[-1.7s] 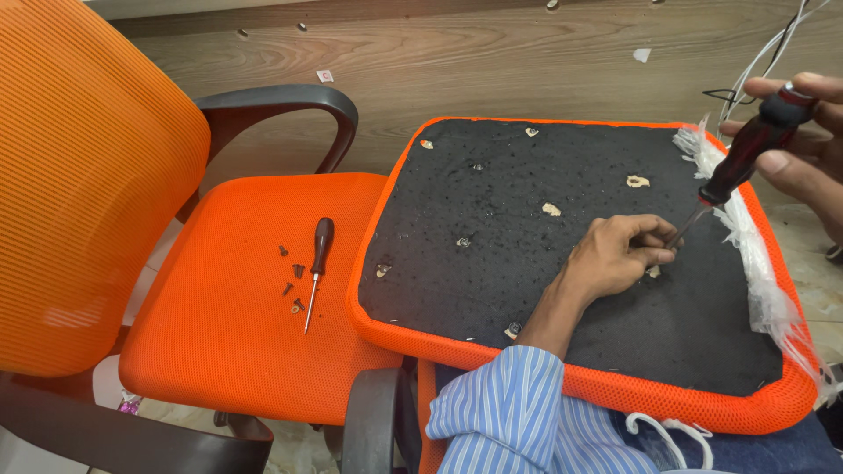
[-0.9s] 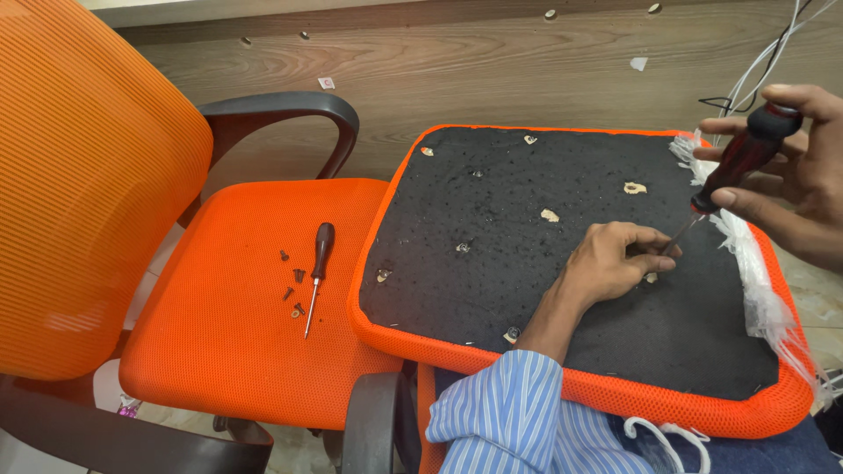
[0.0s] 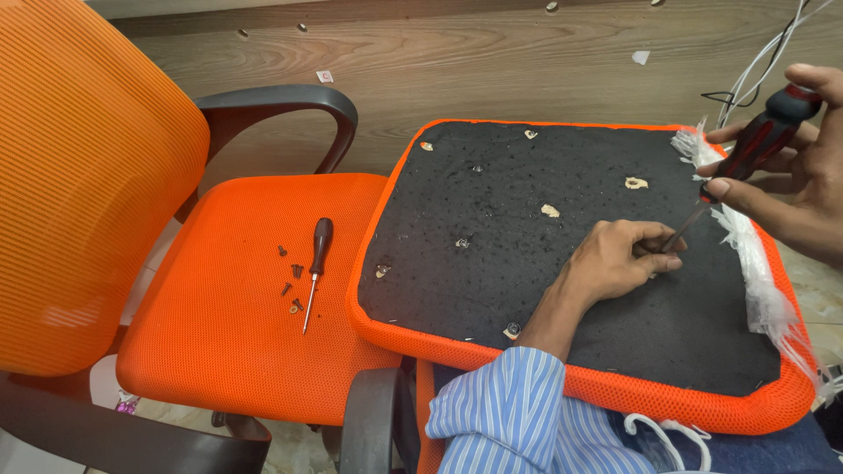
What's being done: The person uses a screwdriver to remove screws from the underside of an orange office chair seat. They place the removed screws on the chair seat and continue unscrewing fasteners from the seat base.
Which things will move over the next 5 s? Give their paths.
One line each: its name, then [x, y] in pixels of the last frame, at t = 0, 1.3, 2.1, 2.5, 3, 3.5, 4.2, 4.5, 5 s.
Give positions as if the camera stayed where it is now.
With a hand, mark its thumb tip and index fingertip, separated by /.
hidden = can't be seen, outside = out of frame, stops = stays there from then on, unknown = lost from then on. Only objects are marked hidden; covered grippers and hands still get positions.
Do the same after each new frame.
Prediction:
right hand: [722, 177]/[786, 68] [725, 177]/[767, 81] [739, 166]/[777, 83] [738, 166]/[799, 76] [727, 167]/[781, 82] [754, 167]/[782, 79] [769, 142]/[801, 90] [783, 139]/[812, 98] [836, 80]/[804, 80]

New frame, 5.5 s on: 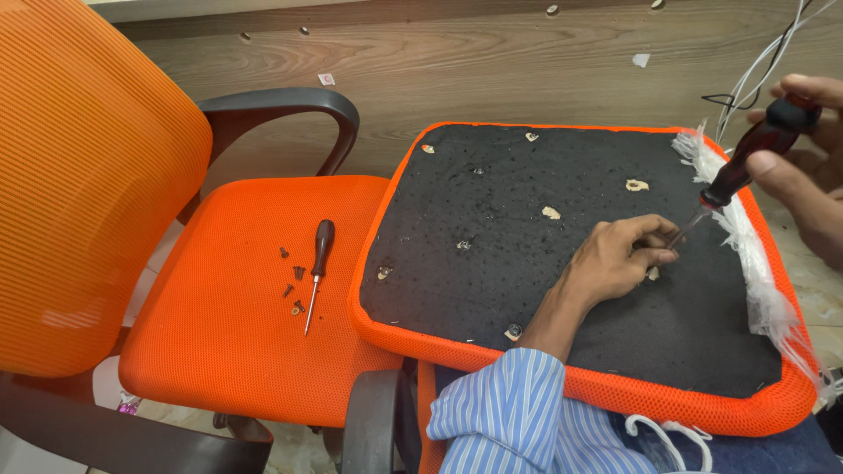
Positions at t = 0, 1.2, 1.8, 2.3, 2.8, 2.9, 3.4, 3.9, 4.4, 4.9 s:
left hand: [669, 257]/[677, 241] [672, 257]/[681, 239] [673, 258]/[688, 245] [672, 260]/[682, 243] [678, 268]/[680, 249] [673, 269]/[678, 251] [674, 259]/[693, 235] [670, 268]/[669, 246] [671, 267]/[682, 245] [665, 265]/[680, 247]
right hand: [767, 172]/[797, 106] [721, 171]/[777, 83] [732, 169]/[794, 92] [731, 180]/[786, 83] [728, 182]/[778, 84] [724, 179]/[771, 86] [735, 184]/[763, 96] [725, 184]/[775, 84] [729, 186]/[769, 93] [729, 174]/[778, 97]

